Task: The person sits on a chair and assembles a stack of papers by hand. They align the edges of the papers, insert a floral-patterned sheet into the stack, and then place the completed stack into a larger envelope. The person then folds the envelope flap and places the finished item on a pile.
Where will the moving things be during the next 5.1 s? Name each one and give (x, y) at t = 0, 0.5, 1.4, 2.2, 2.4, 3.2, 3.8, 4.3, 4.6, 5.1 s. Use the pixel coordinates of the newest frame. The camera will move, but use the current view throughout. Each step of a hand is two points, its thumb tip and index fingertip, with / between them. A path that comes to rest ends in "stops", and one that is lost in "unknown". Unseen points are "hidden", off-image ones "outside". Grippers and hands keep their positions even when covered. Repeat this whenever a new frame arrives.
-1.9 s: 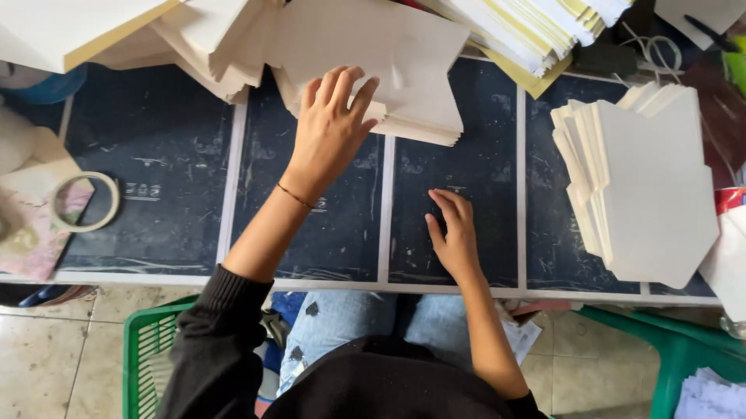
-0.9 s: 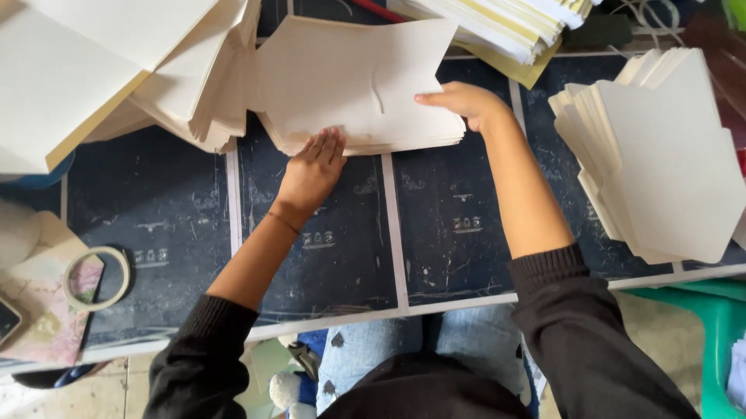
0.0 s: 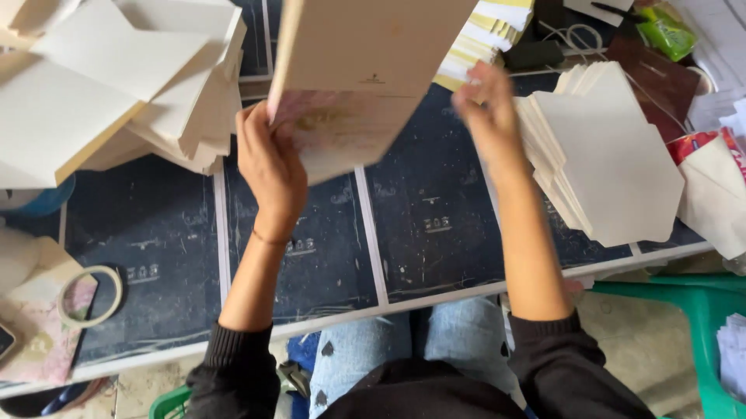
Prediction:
stack of floral-printed envelope blanks: (356, 81) (341, 131) (312, 108) (308, 110) (308, 110) (314, 111) stops
stack of plain cream envelope blanks: (606, 161) (606, 161) (606, 161) (606, 161) (604, 159) (595, 169) (602, 159) (599, 165) (556, 197) (475, 242)
left hand: (276, 126)/(273, 107) (289, 148)/(276, 130) (251, 127)/(251, 131) unknown
right hand: (459, 97)/(473, 67) (389, 135)/(395, 135) (353, 125)/(365, 119) (529, 179)/(582, 150) (530, 175)/(580, 149) (563, 167)/(586, 161) (579, 166)/(610, 164) (582, 178)/(609, 170) (528, 255)/(543, 242) (454, 296)/(467, 261)

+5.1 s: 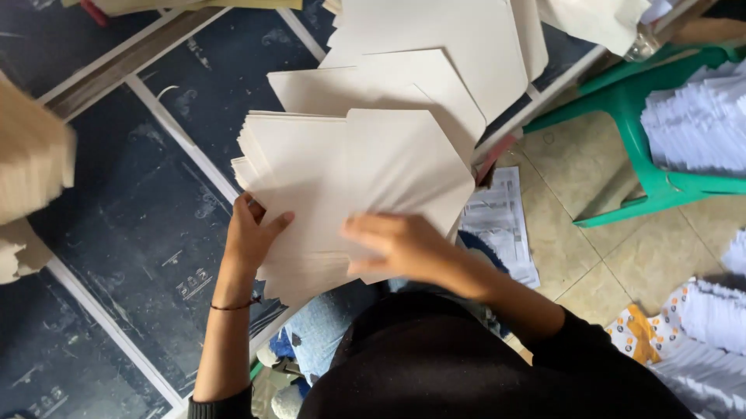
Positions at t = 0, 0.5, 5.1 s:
stack of plain cream envelope blanks: (350, 192) (354, 190) (322, 172)
left hand: (302, 209)/(259, 187) (293, 203)/(264, 181) (491, 273)/(298, 88)
right hand: (357, 257)/(353, 214) (456, 129)/(470, 113) (406, 192)/(399, 122)

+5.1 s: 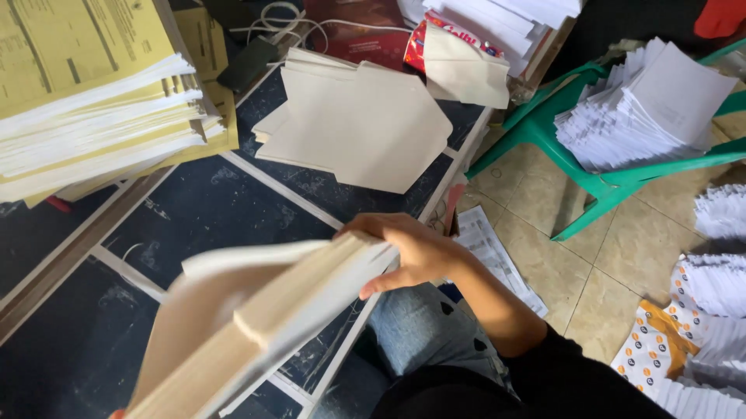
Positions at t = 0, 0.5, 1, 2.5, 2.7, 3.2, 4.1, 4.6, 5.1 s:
stack of plain cream envelope blanks: (262, 326) (280, 337) (270, 345) outside outside outside outside outside outside
right hand: (363, 293)/(337, 237) (365, 300)/(348, 242) (381, 301)/(357, 254) outside/(196, 386) outside/(205, 377) outside/(200, 397) outside outside outside

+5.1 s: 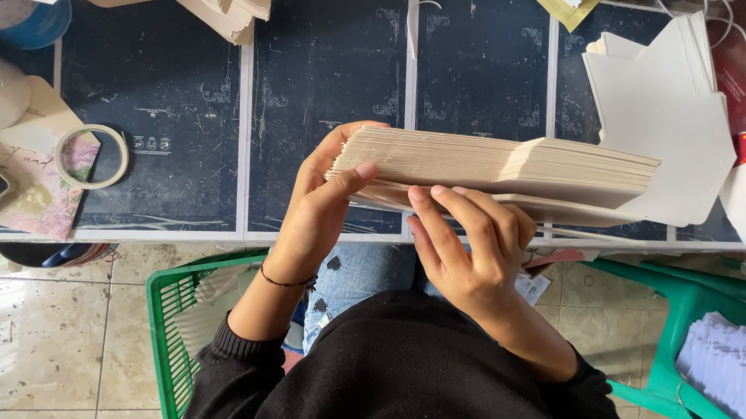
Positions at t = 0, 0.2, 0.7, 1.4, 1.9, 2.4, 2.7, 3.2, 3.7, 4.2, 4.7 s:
stack of plain cream envelope blanks: (495, 172) (496, 172) (486, 185) (459, 180) (494, 170) (490, 164) (490, 175) (489, 181) (493, 187) (505, 197) (508, 198)
left hand: (371, 164)/(383, 126) (369, 162)/(388, 139) (374, 167)/(372, 139) (361, 197)/(370, 139) (397, 178)/(408, 146) (392, 178)/(406, 146) (392, 186)/(407, 153) (391, 193)/(405, 157) (389, 200)/(410, 163) (418, 231)/(421, 172) (413, 228)/(432, 157)
right hand: (411, 215)/(412, 194) (407, 222)/(423, 185) (394, 230)/(426, 148) (425, 191)/(438, 168) (448, 200)/(432, 193) (427, 212)/(419, 189) (414, 225)/(417, 221) (410, 227)/(404, 208) (415, 235)/(405, 246) (409, 235)/(429, 240) (414, 228)/(431, 228)

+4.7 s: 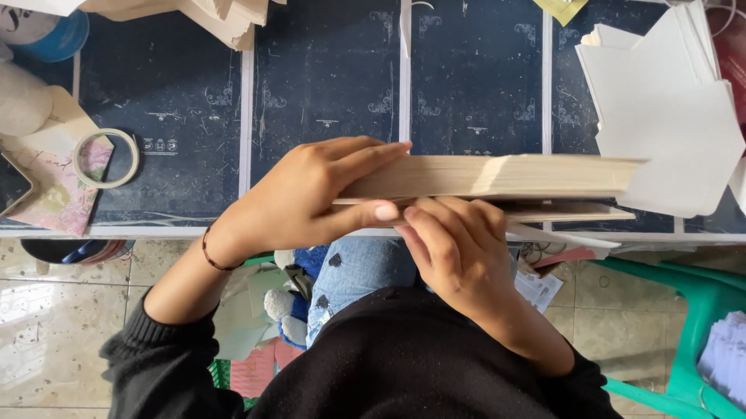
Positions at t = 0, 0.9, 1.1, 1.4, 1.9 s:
stack of plain cream envelope blanks: (484, 183) (468, 188) (452, 189) (487, 169) (485, 175)
left hand: (389, 212)/(410, 146) (385, 220)/(359, 152) (381, 201)/(354, 99) (404, 201)/(365, 84) (404, 168)/(360, 107)
right hand: (398, 217)/(411, 214) (559, 206)/(672, 129) (560, 237)/(647, 159) (595, 217)/(697, 155) (586, 233)/(662, 175)

